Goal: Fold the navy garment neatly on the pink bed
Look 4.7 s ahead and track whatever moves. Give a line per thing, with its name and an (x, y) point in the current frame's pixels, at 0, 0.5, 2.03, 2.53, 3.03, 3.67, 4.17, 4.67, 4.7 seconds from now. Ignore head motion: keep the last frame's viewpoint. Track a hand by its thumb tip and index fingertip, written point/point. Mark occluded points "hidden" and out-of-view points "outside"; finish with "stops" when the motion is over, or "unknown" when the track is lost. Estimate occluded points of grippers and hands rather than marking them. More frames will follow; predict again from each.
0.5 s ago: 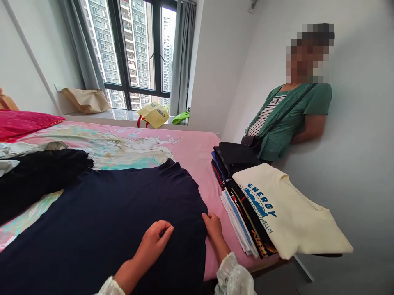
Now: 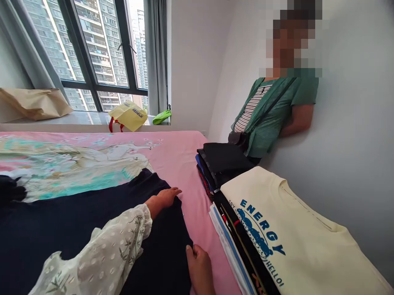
navy T-shirt: (83, 229) (85, 213) (111, 251) (113, 250) (126, 242) (123, 245) stops
left hand: (172, 199)/(182, 194) (174, 201)/(174, 201) unknown
right hand: (189, 244)/(188, 257) (191, 249)/(188, 258) (156, 177)/(158, 177) (162, 174)/(163, 176) (166, 169)/(169, 168) (161, 179)/(163, 173) stops

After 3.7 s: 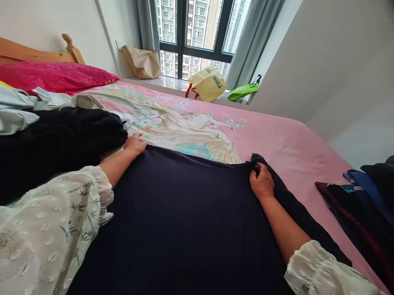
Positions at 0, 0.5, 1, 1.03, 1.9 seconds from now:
left hand: (150, 142)/(145, 136) (134, 173)/(138, 160) (158, 159)/(155, 150) (158, 158)/(153, 149) (156, 154)/(158, 147)
right hand: (254, 172)/(257, 163) (254, 173)/(255, 165) (255, 171)/(256, 164) (255, 171)/(256, 163) (250, 165)/(254, 157)

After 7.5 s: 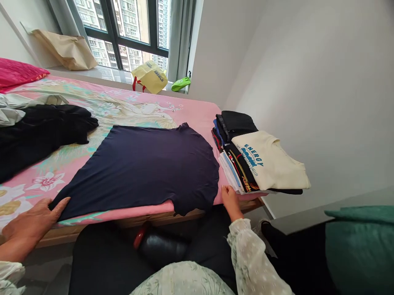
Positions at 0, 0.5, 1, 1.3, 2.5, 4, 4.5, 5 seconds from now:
navy T-shirt: (148, 166) (148, 164) (149, 164) (151, 166) (146, 165) (152, 155) (149, 153) (145, 150)
right hand: (221, 187)/(220, 192) (215, 174)/(216, 169) (197, 181)/(201, 173) (215, 208)/(221, 203) (212, 205)/(211, 208) (200, 160)/(203, 161) (199, 154)/(200, 156) (213, 163)/(213, 160)

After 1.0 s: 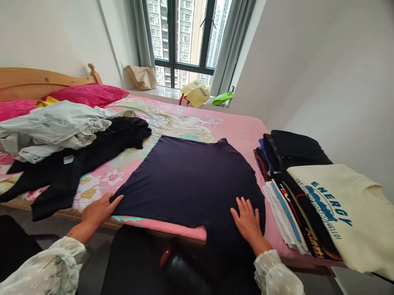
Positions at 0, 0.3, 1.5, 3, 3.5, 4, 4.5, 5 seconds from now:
navy T-shirt: (188, 176) (190, 179) (187, 179) (190, 165) (189, 164) (186, 161) (183, 159) (190, 155)
left hand: (119, 200)/(116, 197) (109, 213)/(112, 200) (109, 208)/(113, 203) unknown
right hand: (236, 208)/(241, 198) (259, 252)/(266, 246) (258, 251)/(256, 254) (240, 181)/(244, 184) (241, 175)/(241, 177) (259, 190)/(258, 186) (259, 207)/(256, 198) (260, 204)/(256, 197)

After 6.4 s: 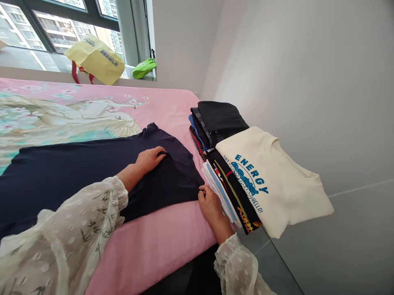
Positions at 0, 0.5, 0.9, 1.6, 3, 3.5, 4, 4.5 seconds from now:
navy T-shirt: (80, 176) (77, 178) (76, 182) (76, 180) (102, 194) (95, 196) (91, 198) (75, 198)
right hand: (202, 192)/(199, 189) (202, 195)/(200, 189) (204, 199)/(201, 189) (203, 198)/(201, 181) (176, 213)/(177, 199) (168, 208)/(169, 197) (138, 188)/(139, 184) (189, 210)/(180, 201)

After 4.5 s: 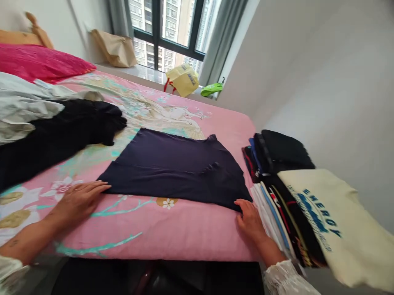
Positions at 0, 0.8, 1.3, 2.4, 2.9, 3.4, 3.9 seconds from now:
navy T-shirt: (174, 166) (176, 167) (177, 165) (175, 200) (169, 200) (164, 196) (164, 194)
left hand: (97, 199)/(110, 187) (105, 183)/(113, 181) unknown
right hand: (242, 213)/(235, 203) (245, 209)/(238, 200) (250, 209)/(240, 201) (202, 228)/(195, 217) (191, 234)/(188, 217) (233, 203)/(230, 197) (236, 189)/(234, 188)

